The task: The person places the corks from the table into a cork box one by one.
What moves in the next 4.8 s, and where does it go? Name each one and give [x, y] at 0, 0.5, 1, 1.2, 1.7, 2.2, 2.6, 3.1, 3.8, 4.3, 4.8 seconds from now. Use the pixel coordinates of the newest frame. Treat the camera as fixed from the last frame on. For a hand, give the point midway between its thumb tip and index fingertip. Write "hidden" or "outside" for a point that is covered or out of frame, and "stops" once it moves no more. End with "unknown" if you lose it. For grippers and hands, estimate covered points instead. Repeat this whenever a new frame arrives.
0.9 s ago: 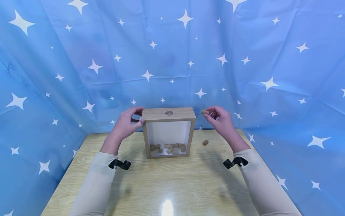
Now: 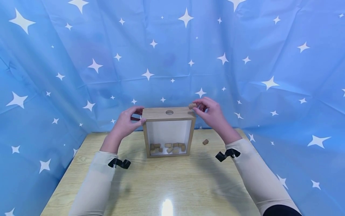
small brown cork: [192, 106] [184, 105] [178, 106] [175, 107] [170, 109] hidden hidden hidden hidden hidden hidden
right hand: [197, 106] [189, 106] [184, 105] [181, 107] [176, 109] [177, 108] [191, 106] [207, 114] [210, 130] [209, 138] [209, 141]

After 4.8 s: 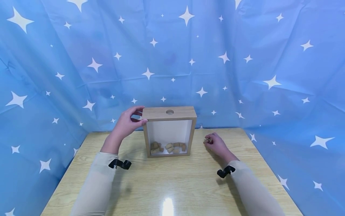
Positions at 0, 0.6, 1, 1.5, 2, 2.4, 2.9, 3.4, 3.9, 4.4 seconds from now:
small brown cork: [207, 141] [207, 142] [207, 141] [208, 138] [207, 135] [206, 131] [205, 123] [203, 113] [197, 105] [188, 104]
right hand: [209, 141] [209, 142] [210, 144] [209, 139] [207, 136] [208, 133] [208, 124] [207, 113] [202, 106] [193, 104]

